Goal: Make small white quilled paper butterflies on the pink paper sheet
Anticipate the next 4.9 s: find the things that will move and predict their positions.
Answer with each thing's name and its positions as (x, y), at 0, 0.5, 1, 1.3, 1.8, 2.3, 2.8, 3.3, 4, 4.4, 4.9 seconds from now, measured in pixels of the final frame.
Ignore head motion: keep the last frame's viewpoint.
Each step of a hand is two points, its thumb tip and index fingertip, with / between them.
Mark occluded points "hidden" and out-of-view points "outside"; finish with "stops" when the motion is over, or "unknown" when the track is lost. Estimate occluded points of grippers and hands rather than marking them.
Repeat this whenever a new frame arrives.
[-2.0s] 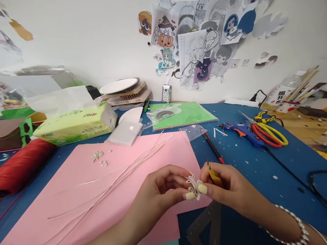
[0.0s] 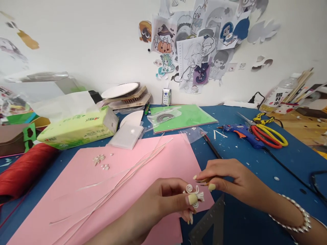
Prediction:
white quilled paper butterfly: (195, 195) (198, 207) (203, 222) (204, 225) (207, 232) (209, 237) (202, 221) (201, 219) (201, 218) (201, 217) (200, 216)
yellow tweezers: (205, 181) (208, 193) (212, 211) (213, 213) (215, 226) (219, 235) (213, 207) (214, 202) stops
left hand: (200, 199)/(198, 204) (202, 211)/(201, 218) (205, 228)/(204, 227) (205, 228)/(206, 229) (209, 240)/(211, 238) outside/(214, 244) (205, 221)/(199, 227) (205, 219)/(197, 222) (206, 224)/(198, 224) (206, 224)/(200, 221) (204, 220)/(201, 219)
right hand: (206, 186)/(195, 182) (209, 196)/(197, 194) (213, 212)/(204, 215) (214, 221)/(207, 221) (216, 231)/(208, 230) outside/(212, 244) (214, 215)/(205, 215) (217, 201)/(212, 212) (220, 204)/(214, 215) (219, 204)/(213, 213) (217, 200)/(213, 209)

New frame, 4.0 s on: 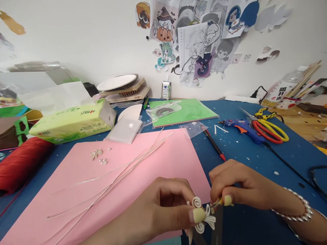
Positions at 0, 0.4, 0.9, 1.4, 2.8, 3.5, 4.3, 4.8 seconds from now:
white quilled paper butterfly: (203, 215) (203, 214) (202, 212) (208, 227) (208, 238) (208, 239) (198, 199) (198, 200)
yellow tweezers: (217, 201) (217, 202) (218, 199) (221, 212) (228, 213) (231, 213) (233, 193) (234, 208)
left hand: (208, 221)/(200, 220) (208, 221)/(202, 218) (206, 217)/(202, 216) (212, 236)/(212, 229) outside outside (204, 200)/(201, 207) (204, 201)/(201, 208)
right hand: (223, 200)/(215, 210) (222, 200)/(214, 208) (219, 196)/(214, 204) (222, 214)/(215, 223) outside/(208, 228) outside/(195, 209) (212, 217)/(203, 193) (208, 207)/(205, 196)

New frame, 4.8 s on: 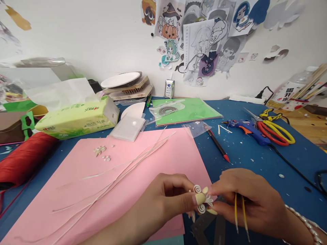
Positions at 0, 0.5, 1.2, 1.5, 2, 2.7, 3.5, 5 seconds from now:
white quilled paper butterfly: (203, 199) (209, 216) (210, 221) (210, 219) (211, 226) (215, 242) outside (208, 236)
yellow tweezers: (240, 210) (244, 203) (238, 198) (223, 205) (222, 215) (228, 242) hidden (227, 224)
left hand: (209, 201)/(206, 208) (215, 221)/(212, 220) (214, 225)/(215, 228) (210, 221)/(214, 222) (213, 230)/(214, 231) outside outside (208, 243)/(215, 243)
right hand: (212, 208)/(209, 196) (223, 222)/(214, 212) (236, 228)/(223, 210) (228, 206)/(217, 212) (224, 224)/(215, 223) outside outside (229, 224)/(225, 234)

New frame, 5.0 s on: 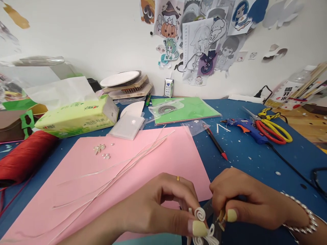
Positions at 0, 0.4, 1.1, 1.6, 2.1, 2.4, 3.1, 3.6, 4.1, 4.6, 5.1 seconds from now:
white quilled paper butterfly: (204, 229) (206, 230) (208, 233) (208, 236) (208, 235) (209, 235) (207, 211) (204, 203) (206, 208) (211, 226) (215, 239)
yellow tweezers: (222, 218) (223, 222) (223, 235) hidden hidden hidden (224, 204) (223, 191) (219, 197) (221, 222) (224, 237)
left hand: (203, 235)/(210, 236) (205, 238)/(211, 238) (206, 244)/(220, 244) outside outside outside (213, 215)/(214, 215) (208, 205)/(212, 210) (211, 212)/(215, 212) (218, 237)/(223, 230) outside
right hand: (224, 217)/(221, 228) (224, 221)/(220, 231) (220, 225)/(237, 244) outside (223, 244)/outside (222, 241)/outside (223, 206)/(219, 217) (224, 197)/(222, 202) (220, 207)/(215, 208) (225, 232)/(218, 226) outside

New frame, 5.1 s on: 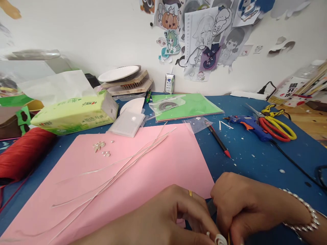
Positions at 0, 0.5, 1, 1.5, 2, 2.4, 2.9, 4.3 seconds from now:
white quilled paper butterfly: (221, 241) (206, 200) (202, 187) (202, 190) (202, 192) (202, 192) (205, 202) (199, 178)
yellow tweezers: (229, 238) (223, 184) (243, 199) (240, 213) (240, 215) (240, 214) (245, 191) (224, 175)
left hand: outside (212, 196)/(210, 206) (208, 185)/(206, 198) (210, 192)/(211, 203) (210, 196)/(212, 205) (207, 191)/(212, 202) (211, 207)/(211, 211) (201, 178)/(201, 178)
right hand: outside (223, 193)/(218, 193) (212, 200)/(207, 183) (211, 200)/(208, 189) (212, 202)/(208, 191) (211, 203)/(208, 193) (220, 210)/(212, 188) (203, 177)/(206, 187)

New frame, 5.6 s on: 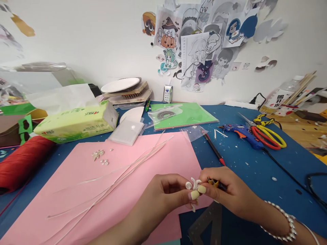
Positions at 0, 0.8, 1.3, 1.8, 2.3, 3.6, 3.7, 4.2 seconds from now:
white quilled paper butterfly: (194, 189) (204, 225) (209, 230) (209, 232) (208, 229) (202, 211) (202, 211) (206, 202)
yellow tweezers: (214, 183) (223, 219) (228, 230) (230, 232) (229, 231) (222, 218) (222, 218) (231, 204)
left hand: (201, 196)/(198, 196) (210, 242)/(209, 234) outside/(210, 240) outside/(205, 237) (212, 242)/(205, 234) (210, 221)/(196, 214) (209, 221)/(196, 213) (203, 203)/(209, 220)
right hand: (197, 191)/(204, 198) outside/(198, 217) outside/(202, 224) outside/(204, 228) outside/(203, 225) (205, 235)/(194, 204) (206, 233)/(196, 204) (212, 220)/(201, 193)

